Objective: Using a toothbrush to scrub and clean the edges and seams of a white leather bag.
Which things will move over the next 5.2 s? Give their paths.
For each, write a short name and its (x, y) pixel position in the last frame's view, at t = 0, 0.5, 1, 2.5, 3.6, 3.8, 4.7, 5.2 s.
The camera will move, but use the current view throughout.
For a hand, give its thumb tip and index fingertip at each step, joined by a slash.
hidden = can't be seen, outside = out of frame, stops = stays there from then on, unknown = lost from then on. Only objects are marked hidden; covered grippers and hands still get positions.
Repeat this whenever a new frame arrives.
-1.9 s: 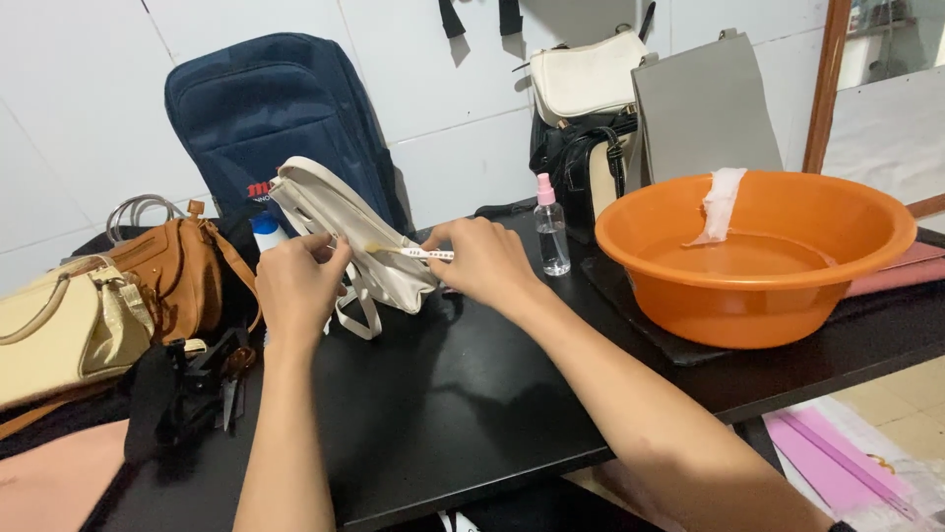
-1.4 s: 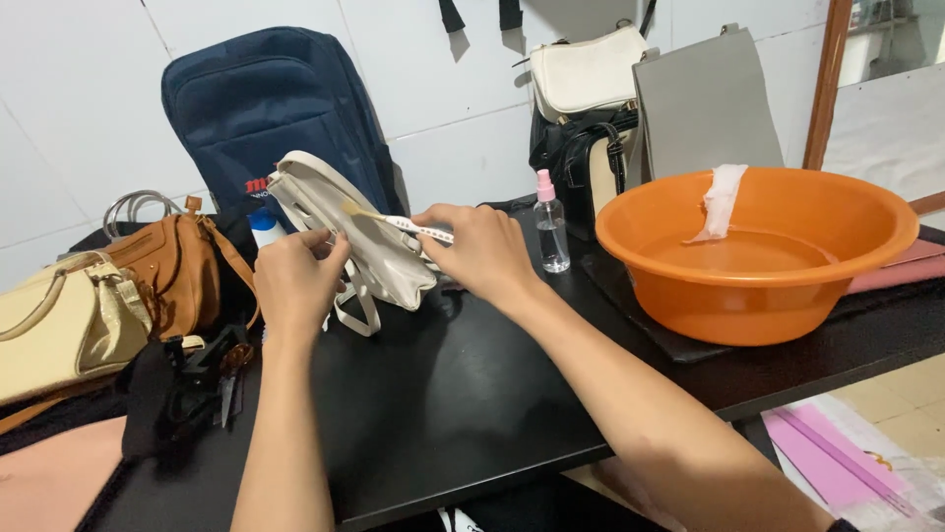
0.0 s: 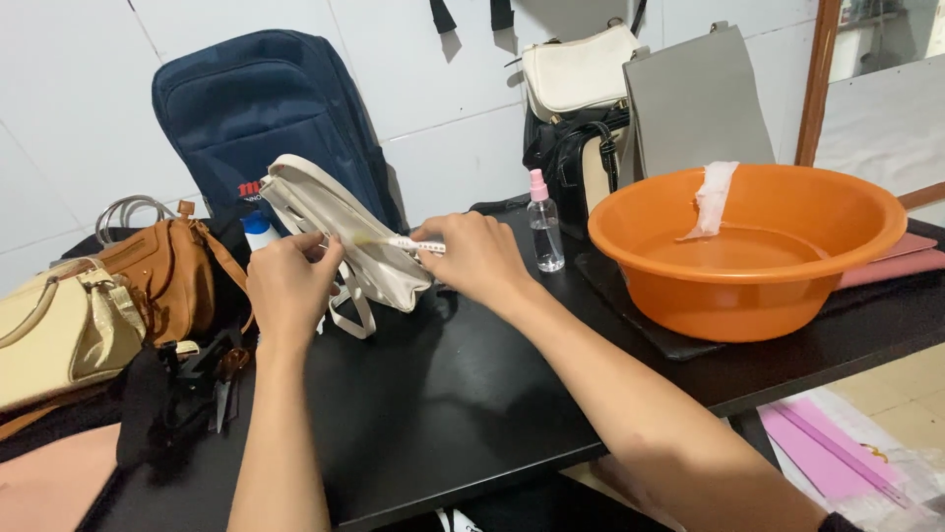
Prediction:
white toothbrush: (400, 242) (399, 242) (393, 224) (393, 226) (392, 229) (391, 227) (389, 218) (395, 234)

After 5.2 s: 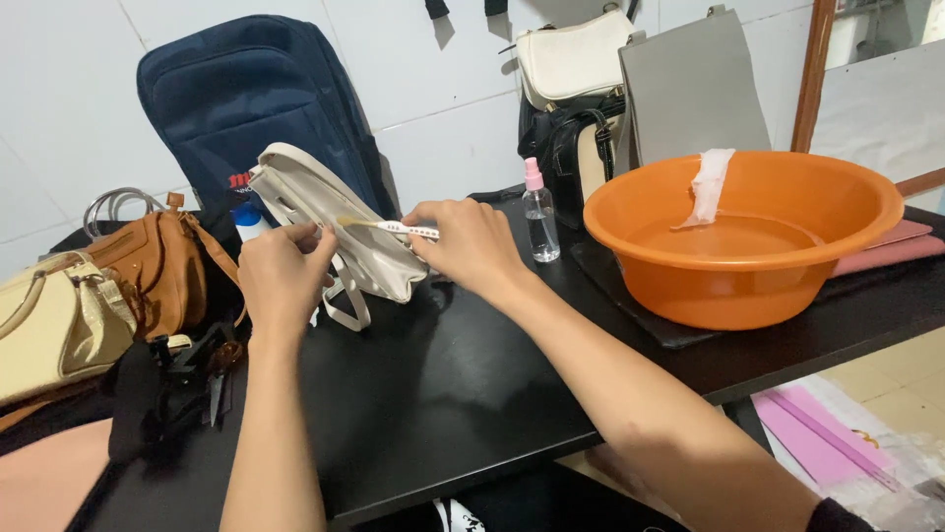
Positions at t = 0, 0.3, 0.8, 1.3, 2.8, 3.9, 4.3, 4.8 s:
white toothbrush: (390, 226) (386, 218) (389, 221) (393, 231) (389, 232) (399, 252) (395, 230) (399, 250)
right hand: (415, 235)/(410, 221) (416, 233)/(409, 217) (416, 237)/(410, 221) (419, 241)/(416, 227) (419, 245)/(412, 230) (419, 266)/(422, 253) (421, 238)/(419, 227) (418, 260)/(423, 246)

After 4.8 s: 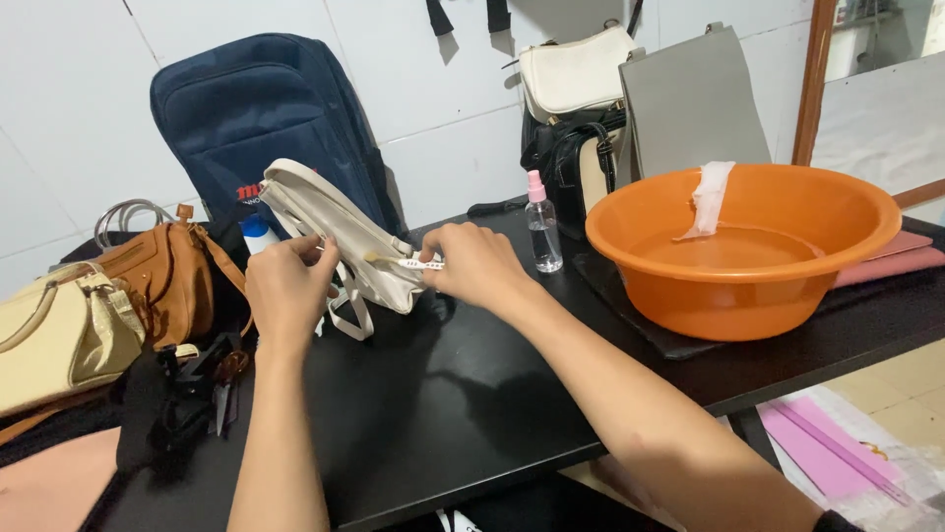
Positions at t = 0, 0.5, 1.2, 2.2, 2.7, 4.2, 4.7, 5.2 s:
white leather bag: (343, 236) (345, 234) (347, 234) (350, 234) (324, 245) (333, 239) (317, 250) (310, 251)
white toothbrush: (405, 263) (392, 232) (388, 230) (392, 240) (381, 272) (401, 255) (388, 264) (380, 275)
left hand: (324, 242)/(319, 240) (337, 239)/(333, 237) (342, 240)/(339, 240) (331, 242)/(334, 238) (286, 250)/(278, 235) (297, 234)/(293, 230) (274, 245)/(273, 241) (257, 270)/(257, 262)
right hand: (424, 272)/(429, 259) (418, 247)/(416, 235) (416, 251)/(411, 235) (416, 257)/(416, 243) (395, 283)/(408, 277) (410, 270)/(410, 265) (400, 275)/(401, 266) (401, 285)/(398, 273)

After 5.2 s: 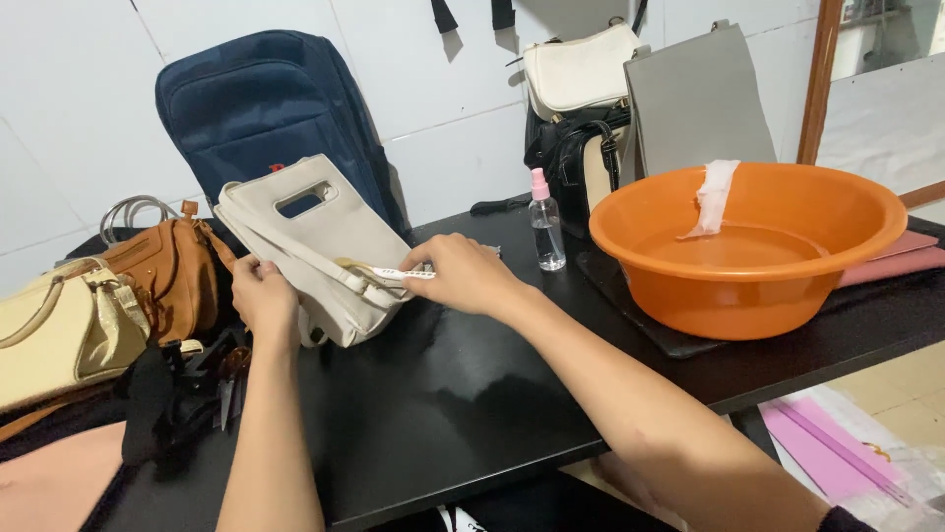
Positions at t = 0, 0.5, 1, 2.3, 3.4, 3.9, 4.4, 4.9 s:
white leather bag: (314, 248) (347, 257) stops
white toothbrush: (385, 272) (387, 248) (403, 240) (390, 245) (407, 234) (403, 238) (395, 245) (405, 239)
right hand: (407, 282)/(404, 270) (407, 270)/(405, 256) (422, 261)/(422, 247) (409, 262)/(407, 250) (427, 252)/(424, 237) (425, 256)/(422, 240) (420, 262)/(420, 244) (428, 255)/(428, 238)

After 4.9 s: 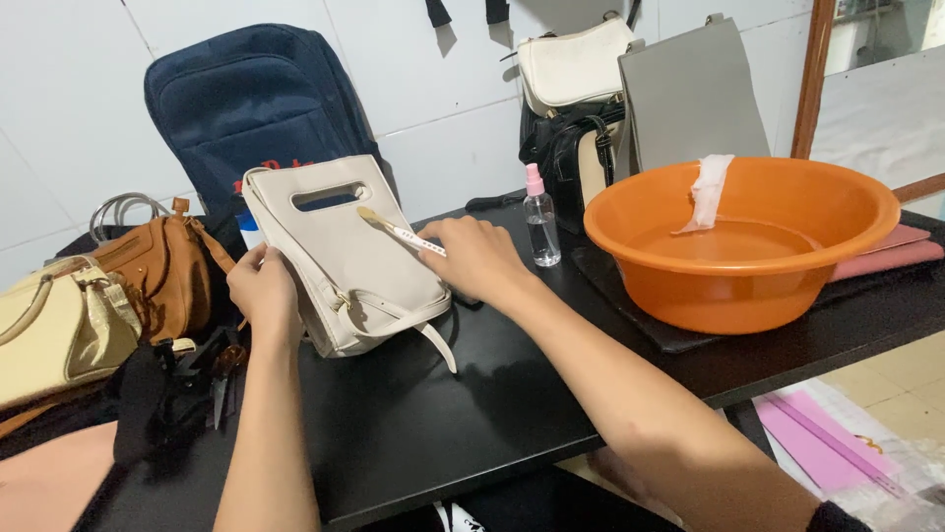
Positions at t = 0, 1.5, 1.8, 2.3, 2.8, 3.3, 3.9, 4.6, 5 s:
white toothbrush: (402, 233) (405, 241) (384, 255) (380, 258) (382, 252) (386, 250) (388, 244) (387, 242) (399, 238)
right hand: (425, 249)/(425, 233) (420, 261)/(428, 249) (408, 276)/(412, 262) (405, 273)/(408, 259) (407, 270)/(408, 257) (410, 270)/(410, 255) (413, 261)/(414, 244) (410, 264)/(406, 246) (419, 257)/(418, 240)

